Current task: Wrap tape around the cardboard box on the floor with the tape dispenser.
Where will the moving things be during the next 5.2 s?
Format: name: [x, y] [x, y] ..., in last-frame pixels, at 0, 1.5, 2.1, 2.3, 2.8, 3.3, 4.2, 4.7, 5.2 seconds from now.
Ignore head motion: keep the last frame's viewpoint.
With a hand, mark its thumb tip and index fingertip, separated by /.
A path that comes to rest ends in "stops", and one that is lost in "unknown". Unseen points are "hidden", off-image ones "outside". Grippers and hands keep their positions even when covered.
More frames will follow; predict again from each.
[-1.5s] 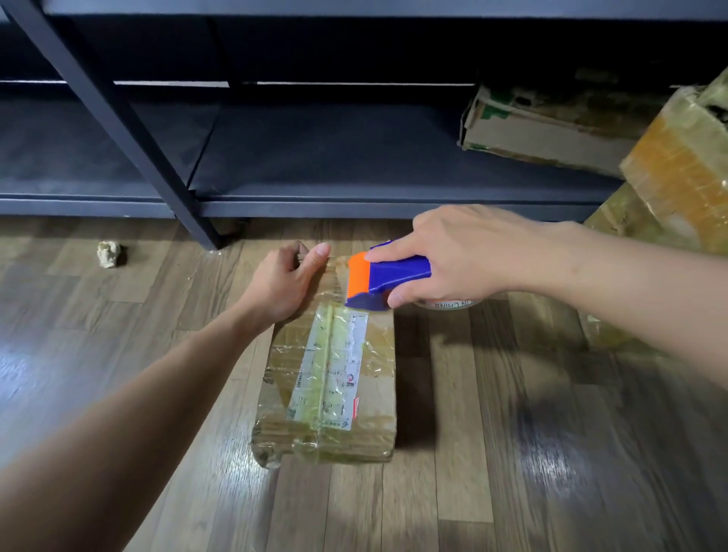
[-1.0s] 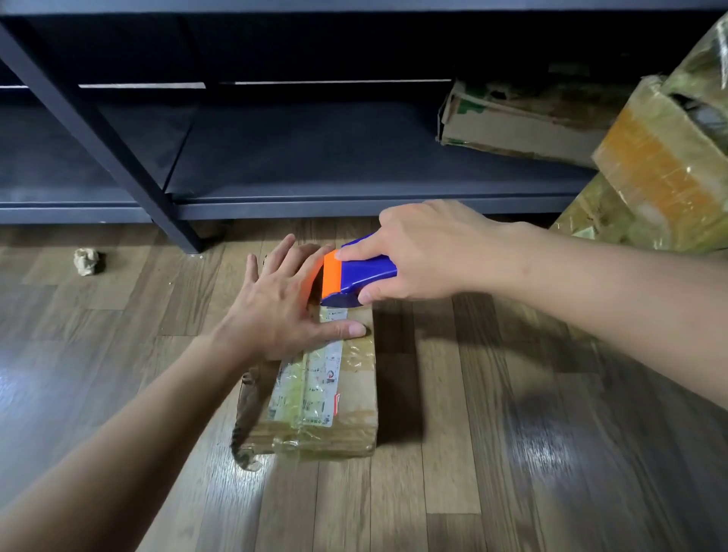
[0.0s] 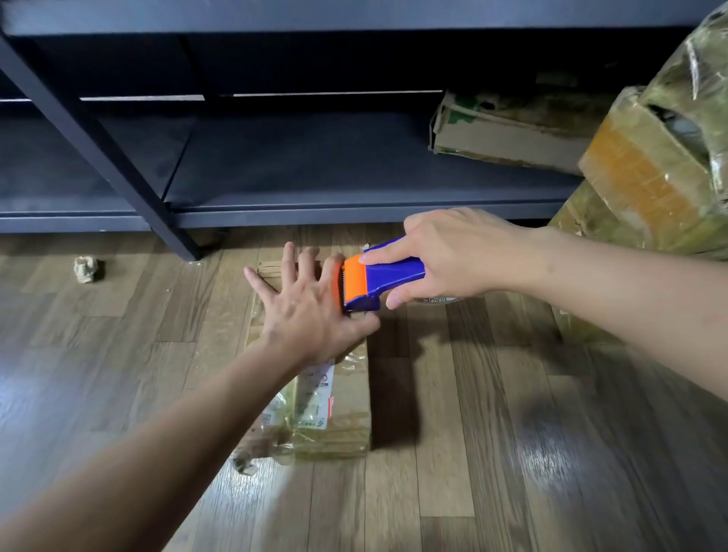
small tape-covered cardboard box: [312, 366] [359, 375] [340, 375] [334, 369] [339, 374] [339, 377] [333, 377] [308, 376] [312, 378]
blue and orange tape dispenser: [394, 275] [366, 283] [313, 301] [314, 294] [350, 298] [378, 301] [414, 302] stops
left hand: [382, 312]/[339, 255] [329, 326]/[310, 284] [333, 348]/[305, 291] [330, 340]/[311, 287] [333, 339]/[308, 289] [327, 319]/[308, 288] [323, 285]/[310, 299] [310, 290]/[300, 291] [392, 331]/[357, 294]
right hand: [379, 299]/[356, 250] [354, 296]/[332, 245] [295, 306]/[285, 270] [298, 300]/[288, 262] [334, 310]/[318, 267] [361, 316]/[344, 273] [399, 317]/[376, 274] stops

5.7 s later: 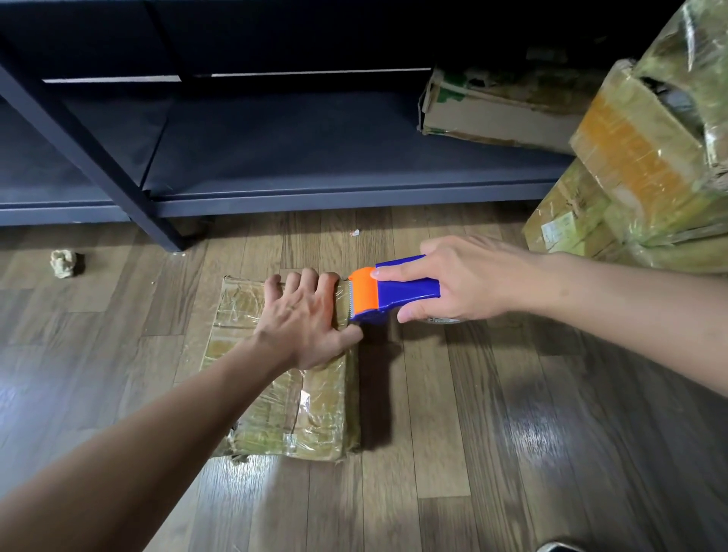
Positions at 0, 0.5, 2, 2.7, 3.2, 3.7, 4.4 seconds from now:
small tape-covered cardboard box: [284, 369] [282, 370] [328, 359] [335, 360] [332, 362] [327, 362] [324, 361]
blue and orange tape dispenser: [405, 291] [414, 301] [306, 271] [312, 267] [308, 271] [299, 279] [300, 279]
left hand: [360, 323]/[331, 283] [363, 332]/[333, 281] [322, 326]/[307, 260] [337, 324]/[310, 262] [334, 322]/[307, 267] [330, 322]/[299, 265] [327, 328]/[298, 271]
right hand: [397, 311]/[367, 262] [404, 321]/[378, 271] [293, 282]/[276, 253] [297, 296]/[325, 247] [289, 291]/[296, 238] [281, 293]/[259, 246] [289, 292]/[261, 248]

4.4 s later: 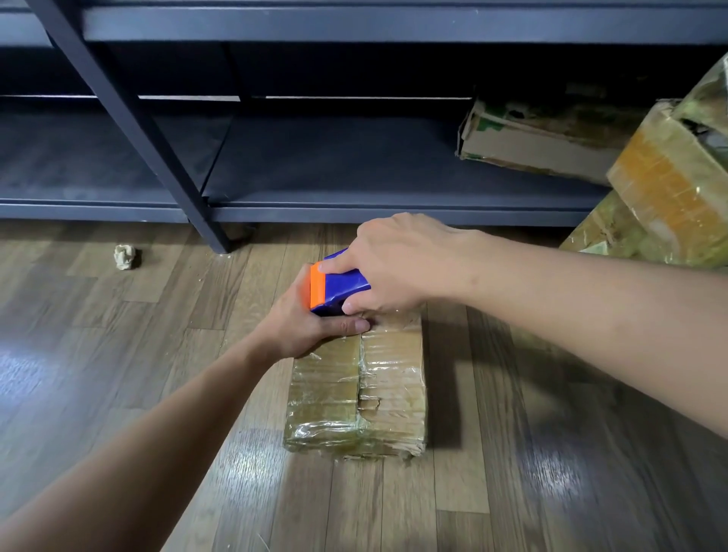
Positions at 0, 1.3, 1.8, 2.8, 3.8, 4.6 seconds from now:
small tape-covered cardboard box: [357, 364] [362, 369] [358, 369] [353, 373] [334, 360] [382, 371]
blue and orange tape dispenser: [346, 285] [407, 279] [444, 280] [440, 284] [441, 286] [427, 287]
left hand: [363, 333]/[338, 278] [418, 321]/[358, 282] [416, 323]/[347, 285] [429, 318]/[368, 283] [365, 281]/[332, 268] [354, 251]/[350, 274]
right hand: [337, 296]/[313, 255] [393, 298]/[370, 251] [434, 300]/[404, 253] [430, 306]/[398, 255] [431, 309]/[408, 255] [419, 311]/[393, 250]

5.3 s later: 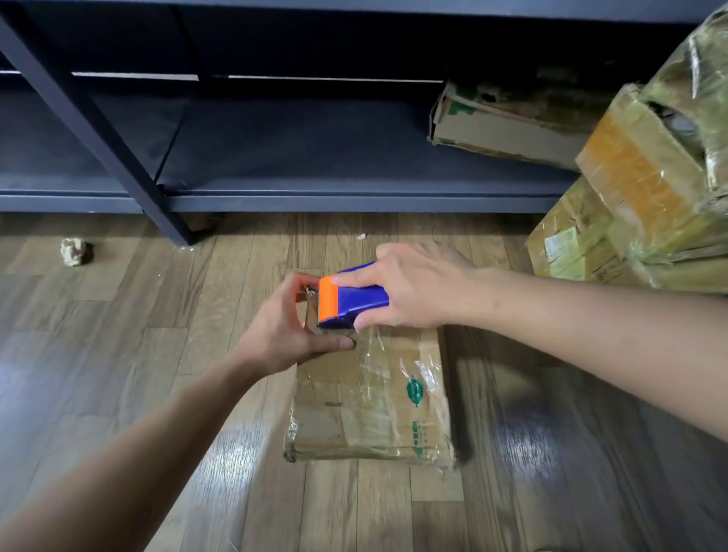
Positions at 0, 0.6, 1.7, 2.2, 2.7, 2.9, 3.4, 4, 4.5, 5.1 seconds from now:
small tape-covered cardboard box: [370, 371] [368, 363] [356, 374] [342, 379] [313, 378] [293, 377] [292, 374] [276, 376] [289, 372] [294, 371]
blue and orange tape dispenser: [362, 298] [363, 289] [394, 298] [410, 299] [394, 299] [409, 298] [416, 298] [441, 290] [440, 316] [444, 311]
left hand: [352, 345]/[325, 287] [369, 338]/[327, 284] [395, 341]/[331, 293] [393, 341]/[345, 276] [383, 331]/[326, 295] [366, 334]/[311, 298] [365, 335]/[309, 298] [340, 329]/[309, 277] [384, 319]/[354, 279] [367, 293]/[343, 280]
right hand: [347, 316]/[327, 266] [359, 310]/[330, 256] [382, 318]/[360, 268] [396, 316]/[372, 268] [382, 313]/[360, 269] [397, 314]/[372, 268] [409, 317]/[379, 271] [431, 306]/[402, 264] [435, 335]/[406, 288] [435, 331]/[412, 281]

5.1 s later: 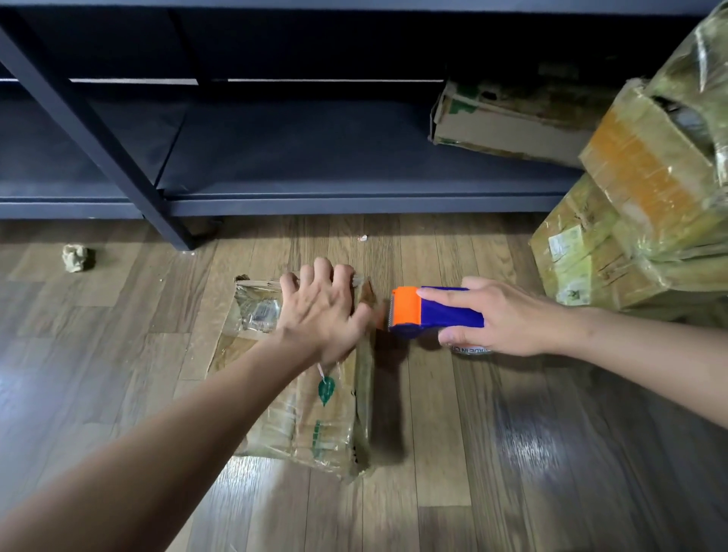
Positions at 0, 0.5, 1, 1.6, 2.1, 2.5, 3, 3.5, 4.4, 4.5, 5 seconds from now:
small tape-covered cardboard box: [296, 376] [345, 369] [344, 378] [332, 371] [334, 368] [334, 369] [334, 370] [330, 373] [338, 371] [339, 373] [319, 351]
blue and orange tape dispenser: [448, 313] [399, 276] [381, 282] [371, 276] [431, 274] [445, 280] [437, 280] [457, 286] [426, 290] [427, 292] [457, 312]
left hand: [369, 296]/[345, 283] [304, 294]/[312, 272] [366, 323]/[317, 253] [372, 317]/[318, 263] [369, 323]/[316, 264] [367, 322]/[338, 250] [406, 324]/[368, 241] [404, 328]/[373, 247] [405, 317]/[366, 241] [405, 318]/[366, 241] [316, 278]/[282, 204]
right hand: [438, 333]/[415, 283] [388, 296]/[360, 240] [368, 302]/[340, 249] [360, 295]/[332, 243] [424, 297]/[386, 243] [441, 303]/[400, 246] [427, 292]/[393, 244] [452, 300]/[412, 255] [409, 306]/[385, 250] [410, 311]/[388, 254] [420, 309]/[417, 275]

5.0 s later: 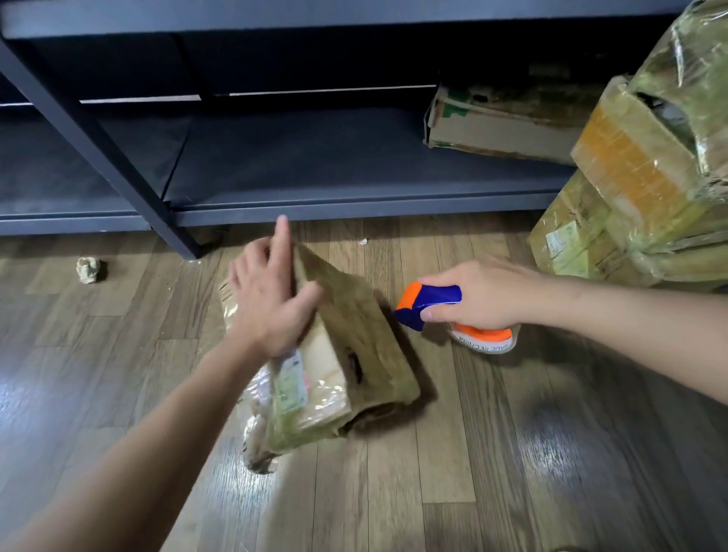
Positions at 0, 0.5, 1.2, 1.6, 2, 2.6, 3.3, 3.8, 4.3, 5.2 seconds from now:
small tape-covered cardboard box: [318, 351] [323, 329] [379, 321] [369, 323] [397, 396] [401, 403] [380, 277] [390, 301] stops
blue and orange tape dispenser: [453, 310] [450, 301] [461, 258] [466, 264] [491, 296] [469, 267] [453, 240] [463, 251] [389, 242] [358, 231]
left hand: [314, 280]/[280, 211] [265, 332]/[219, 296] [306, 330]/[299, 325] [333, 288]/[318, 271] [341, 366]/[346, 346] [353, 364]/[359, 354] [345, 319]/[344, 293] [324, 287]/[327, 267] [305, 227]/[323, 252] [286, 260]/[298, 248]
right hand: [416, 307]/[414, 275] [425, 269]/[426, 259] [449, 220]/[444, 223] [451, 230]/[445, 243] [457, 275]/[467, 294] [453, 251]/[456, 273] [451, 205]/[464, 243] [447, 218]/[481, 252] [368, 221]/[343, 212] [331, 245]/[302, 194]

